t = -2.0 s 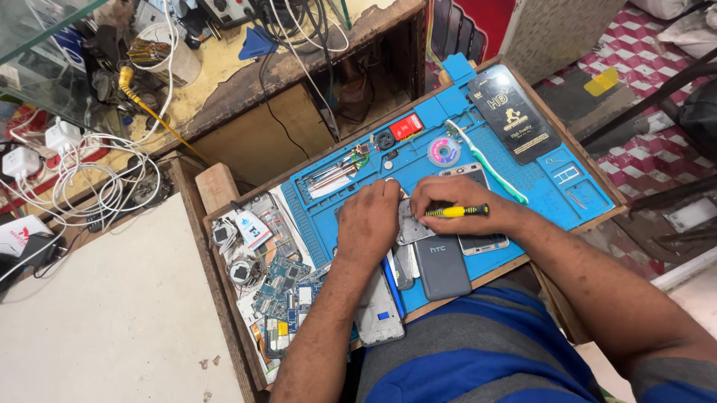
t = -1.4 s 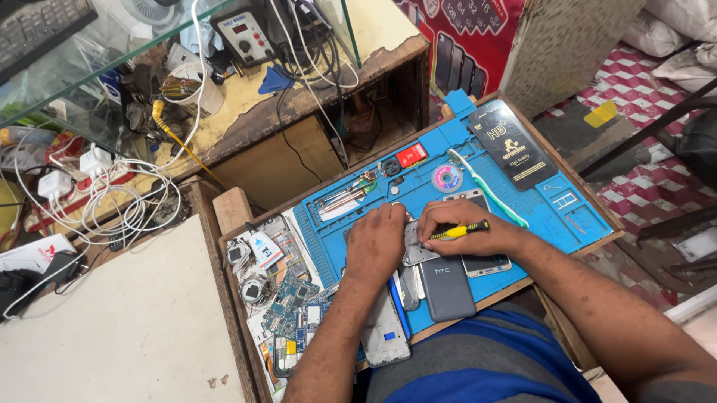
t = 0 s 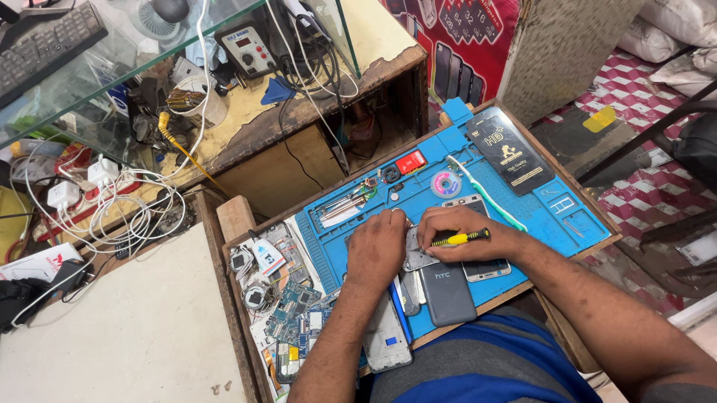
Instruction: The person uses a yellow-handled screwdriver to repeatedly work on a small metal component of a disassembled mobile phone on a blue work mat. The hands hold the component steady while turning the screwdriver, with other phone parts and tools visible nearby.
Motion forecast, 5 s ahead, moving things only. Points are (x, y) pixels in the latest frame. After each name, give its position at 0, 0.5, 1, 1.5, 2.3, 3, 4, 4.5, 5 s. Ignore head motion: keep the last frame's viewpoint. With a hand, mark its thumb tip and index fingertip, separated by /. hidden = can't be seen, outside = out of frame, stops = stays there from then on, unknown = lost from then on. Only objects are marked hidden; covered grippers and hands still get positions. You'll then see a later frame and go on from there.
right hand: (432, 256)/(433, 252) (433, 257)/(435, 253) (432, 262)/(433, 257) (431, 261)/(431, 256) (428, 252)/(427, 247) (429, 247)/(427, 243) (426, 240)/(425, 235) (424, 243)/(420, 237) (421, 241)/(417, 233)

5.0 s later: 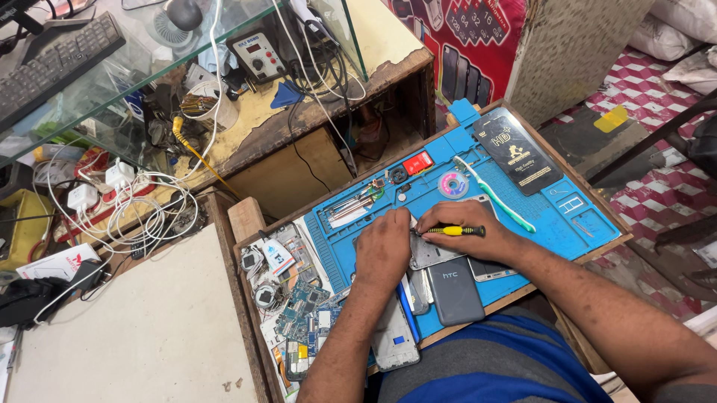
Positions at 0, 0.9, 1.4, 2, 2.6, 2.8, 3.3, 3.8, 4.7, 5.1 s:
yellow and black screwdriver: (451, 231) (457, 230) (463, 225) (469, 208) (464, 215) (460, 219) (461, 217) (464, 214) stops
right hand: (427, 241)/(424, 232) (430, 238)/(432, 231) (433, 232)/(436, 226) (442, 224)/(444, 214) (436, 225)/(444, 222) (433, 232)/(439, 227) (432, 234)/(435, 226) (434, 230)/(439, 223) (435, 224)/(443, 220) (435, 224)/(444, 220)

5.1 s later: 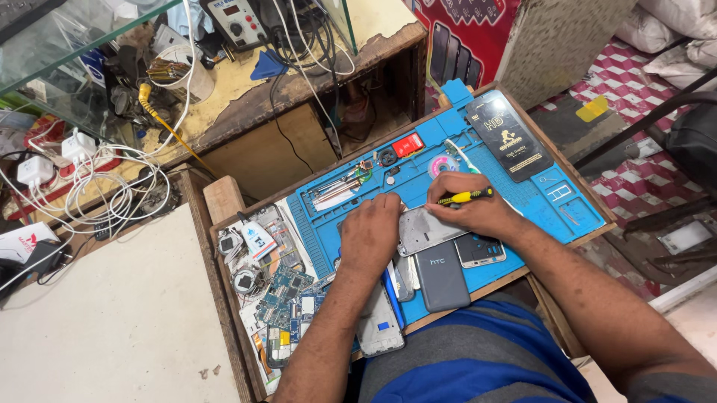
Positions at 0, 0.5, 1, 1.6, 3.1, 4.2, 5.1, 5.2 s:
yellow and black screwdriver: (460, 198) (459, 198) (449, 207) (448, 208) (447, 211) (453, 214) stops
left hand: (400, 211)/(394, 211) (398, 212)/(395, 211) (388, 216)/(389, 210) (390, 215)/(390, 210) (391, 213)/(391, 209) (392, 212)/(393, 209) (429, 250)/(397, 212) (430, 252)/(397, 213)
right hand: (428, 209)/(437, 205) (424, 212)/(433, 206) (416, 223)/(417, 211) (416, 224)/(419, 213) (415, 224)/(420, 214) (424, 220)/(429, 213) stops

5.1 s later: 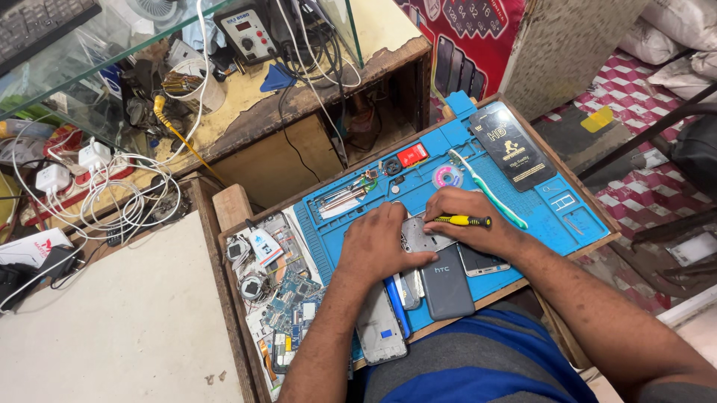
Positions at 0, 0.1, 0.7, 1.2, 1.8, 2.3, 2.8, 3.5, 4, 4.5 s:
yellow and black screwdriver: (458, 221) (458, 221) (455, 222) (451, 229) (454, 228) (449, 233) (454, 226) (446, 239) (455, 220) (462, 209)
silver metal phone frame: (428, 232) (428, 233) (427, 232) (424, 230) (426, 225) (425, 218) stops
left hand: (433, 261)/(400, 223) (433, 263)/(400, 224) (433, 261)/(397, 222) (433, 261)/(396, 222) (431, 258)/(397, 218) (427, 256)/(395, 214) (425, 253)/(394, 216) (423, 248)/(393, 215) (428, 250)/(393, 214) (429, 250)/(392, 214)
right hand: (427, 232)/(433, 223) (426, 232)/(433, 223) (425, 227)/(430, 220) (420, 233)/(424, 226) (421, 233)/(422, 221) (428, 232)/(423, 216) (429, 224)/(431, 217) (423, 240)/(420, 231) (431, 224)/(431, 217) (436, 210)/(436, 202)

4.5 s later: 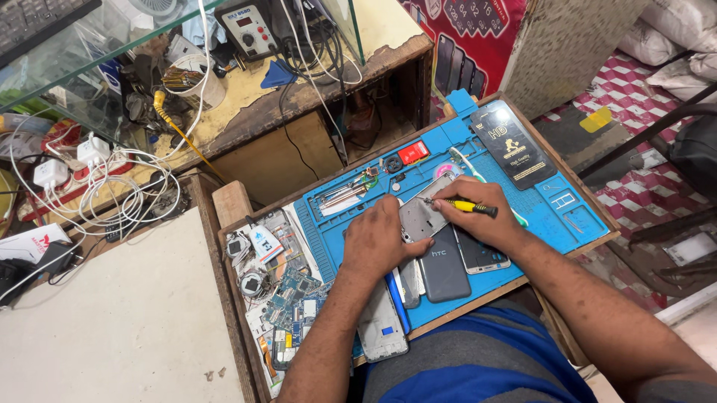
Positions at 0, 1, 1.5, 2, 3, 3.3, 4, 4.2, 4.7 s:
yellow and black screwdriver: (463, 206) (456, 215) (450, 231) (457, 218) (456, 215) (461, 213) (458, 229) (459, 231) (458, 236)
silver metal phone frame: (426, 212) (423, 211) (424, 211) (423, 211) (425, 213) (425, 213) (425, 225) (424, 227) (425, 232)
left hand: (429, 247)/(393, 211) (429, 247)/(392, 212) (428, 246)/(393, 212) (430, 247)/(392, 214) (431, 248)/(394, 214) (431, 248)/(394, 215) (429, 260)/(395, 223) (429, 263)/(394, 224) (431, 269)/(396, 230)
right hand: (437, 207)/(437, 200) (432, 214)/(431, 205) (427, 234)/(421, 226) (433, 218)/(433, 213) (432, 219)/(433, 213) (436, 215)/(434, 209) (434, 229)/(433, 222) (432, 232)/(432, 225) (431, 237)/(433, 231)

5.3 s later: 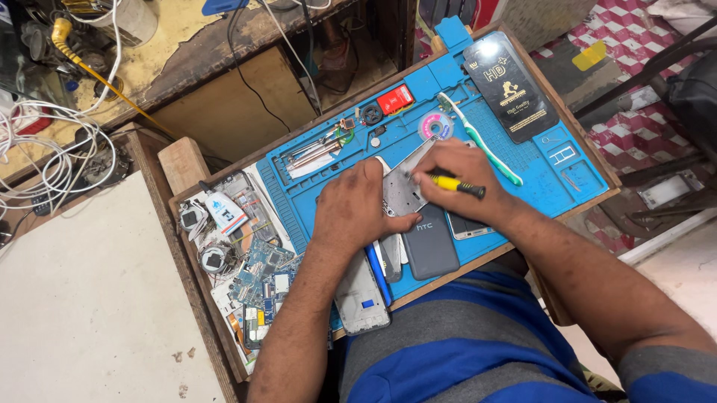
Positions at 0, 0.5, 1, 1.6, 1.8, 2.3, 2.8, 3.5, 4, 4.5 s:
right hand: (418, 182)/(420, 175) (411, 191)/(410, 181) (421, 177)/(421, 170) (425, 172)/(425, 169) (420, 185)/(421, 180) (422, 187)/(424, 183) (424, 180)/(428, 180) (423, 185)/(425, 181) (422, 184)/(427, 182) (422, 187)/(430, 186)

